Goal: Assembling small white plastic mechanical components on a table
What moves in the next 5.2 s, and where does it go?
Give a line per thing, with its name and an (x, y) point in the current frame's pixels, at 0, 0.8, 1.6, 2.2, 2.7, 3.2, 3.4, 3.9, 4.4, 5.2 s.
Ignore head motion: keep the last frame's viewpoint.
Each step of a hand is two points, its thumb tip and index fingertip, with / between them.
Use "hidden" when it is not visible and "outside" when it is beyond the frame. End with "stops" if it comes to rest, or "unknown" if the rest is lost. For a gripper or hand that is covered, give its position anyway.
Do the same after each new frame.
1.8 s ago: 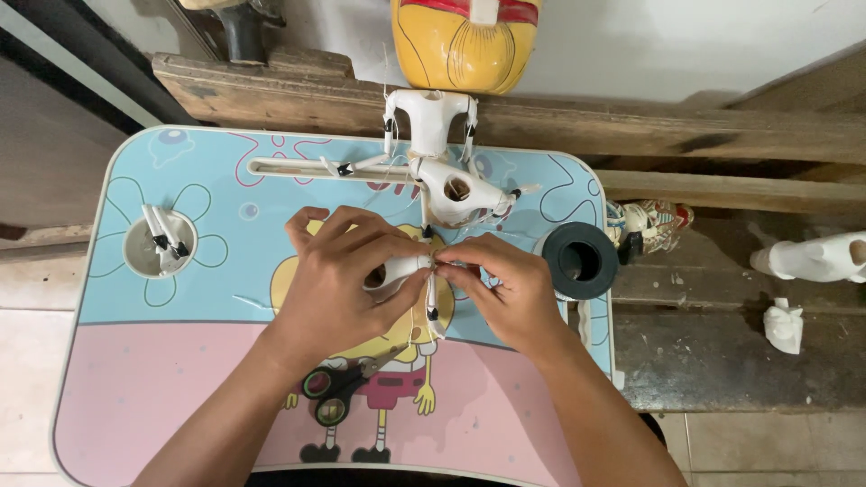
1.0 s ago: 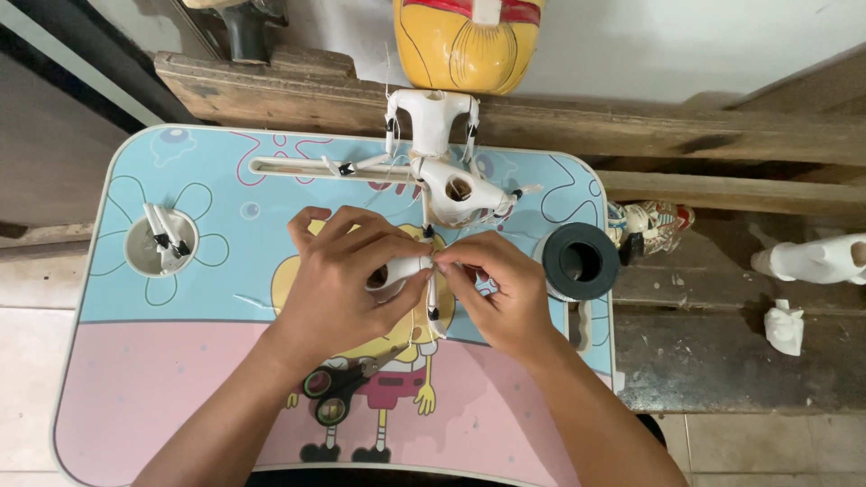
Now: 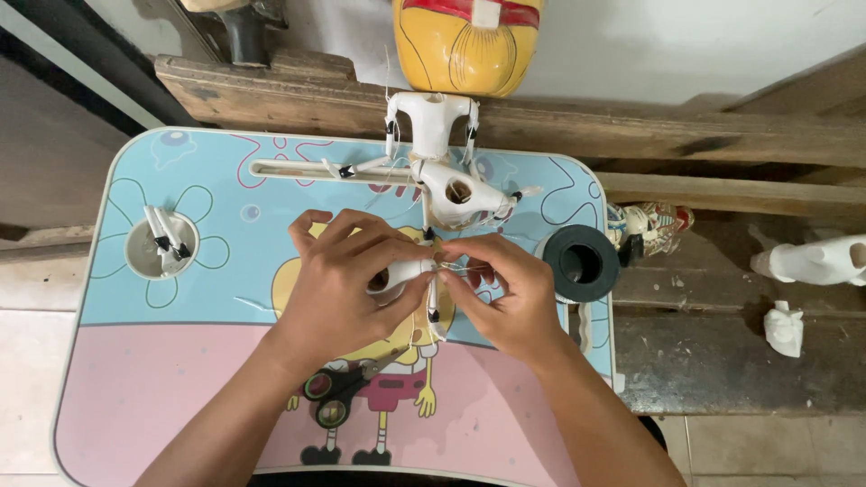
white puppet torso with strung arm: (399, 276) (398, 276) (396, 273) (398, 268) (402, 264) (399, 259) (397, 260) (402, 247) stops
left hand: (425, 269)/(428, 263) (424, 269)/(426, 263) (423, 273)/(424, 239) (416, 284)/(418, 246) (387, 255)/(387, 260) (365, 239)/(376, 230) (359, 241)/(374, 230) (333, 220)/(352, 202) (316, 195)/(332, 179) (275, 169)/(299, 158)
right hand: (444, 268)/(444, 251) (445, 270)/(445, 253) (431, 275)/(423, 246) (426, 270)/(421, 248) (428, 260)/(427, 238) (430, 257)/(431, 235) (429, 261)/(430, 237) (430, 252)/(433, 229) stops

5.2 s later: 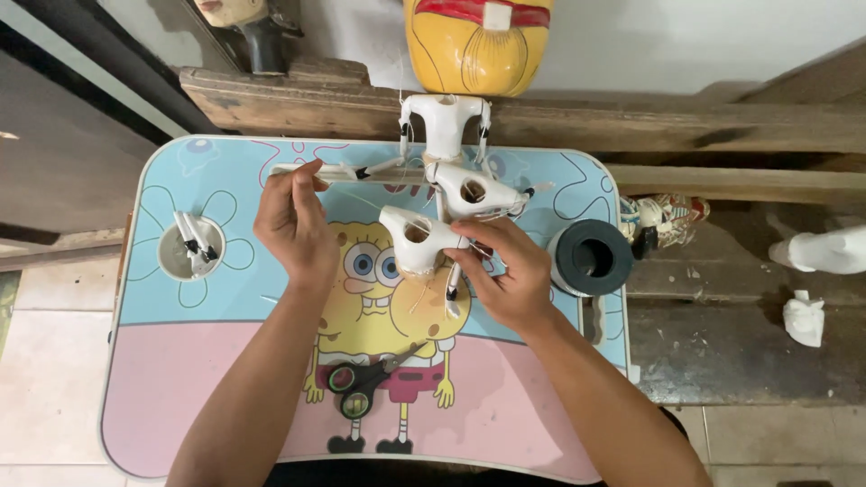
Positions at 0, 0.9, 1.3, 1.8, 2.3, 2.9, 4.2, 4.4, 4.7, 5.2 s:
left hand: (297, 174)/(319, 163) (374, 230)/(370, 181) (374, 234)/(391, 170) (387, 240)/(405, 208) (398, 251)/(404, 218) (396, 249)/(407, 236) (288, 195)/(285, 199) (330, 211)/(344, 176) (359, 232)/(360, 165) (390, 250)/(401, 205)
right hand: (447, 246)/(454, 225) (452, 250)/(457, 232) (446, 253)/(451, 234) (444, 252)/(449, 236) (445, 253)/(448, 238) (442, 261)/(444, 242) (446, 259)/(453, 240) (448, 255)/(456, 237) (450, 254)/(456, 237) (455, 254)/(463, 238)

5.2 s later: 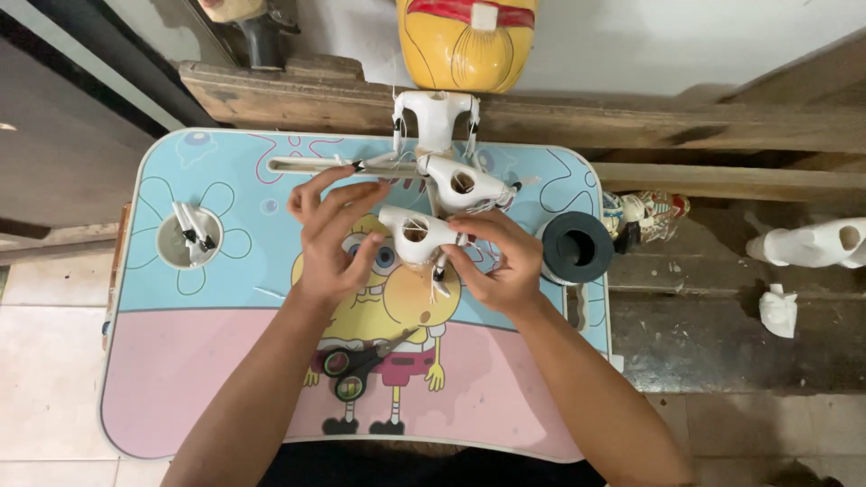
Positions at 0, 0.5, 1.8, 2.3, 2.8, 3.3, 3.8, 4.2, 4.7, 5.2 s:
white puppet torso with strung arm: (417, 237) (422, 237) (422, 253) (422, 252) (437, 281) (432, 257) (430, 250) stops
left hand: (382, 236)/(392, 194) (406, 229)/(403, 228) (424, 225)/(424, 221) (425, 220)/(425, 215) (456, 253)/(458, 245) (456, 279)/(452, 226) (453, 270)/(430, 219) (456, 264)/(445, 224) (454, 252)/(450, 233) (449, 243)/(451, 242)
right hand: (444, 241)/(451, 225) (445, 241)/(452, 224) (446, 248)/(447, 226) (445, 248)/(446, 229) (448, 252)/(451, 252) (461, 236)/(461, 233) (466, 236)/(467, 234) (464, 235)/(467, 233) (462, 242)/(466, 239) (461, 242)/(463, 240)

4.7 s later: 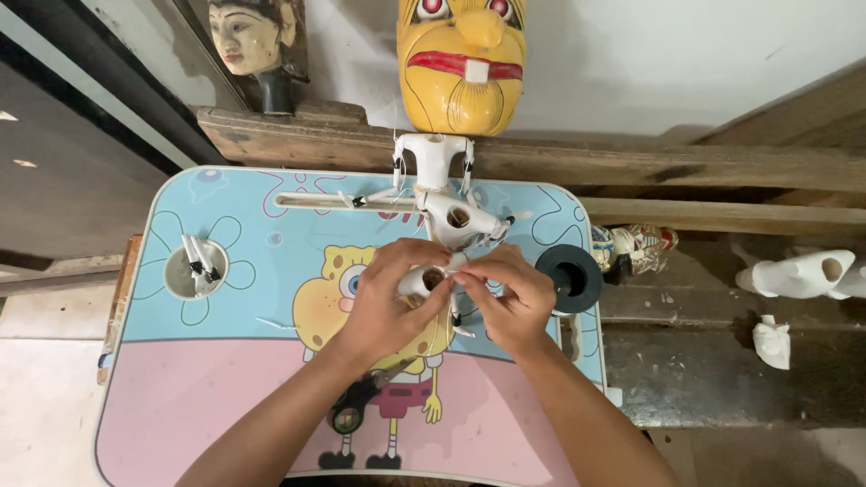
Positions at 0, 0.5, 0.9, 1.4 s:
left hand: (450, 282)/(446, 264) (445, 272)/(447, 272) (432, 271)/(438, 281) (422, 266)/(424, 268)
right hand: (458, 272)/(461, 269) (457, 272)/(459, 270) (439, 280)/(436, 286) (442, 270)/(440, 269)

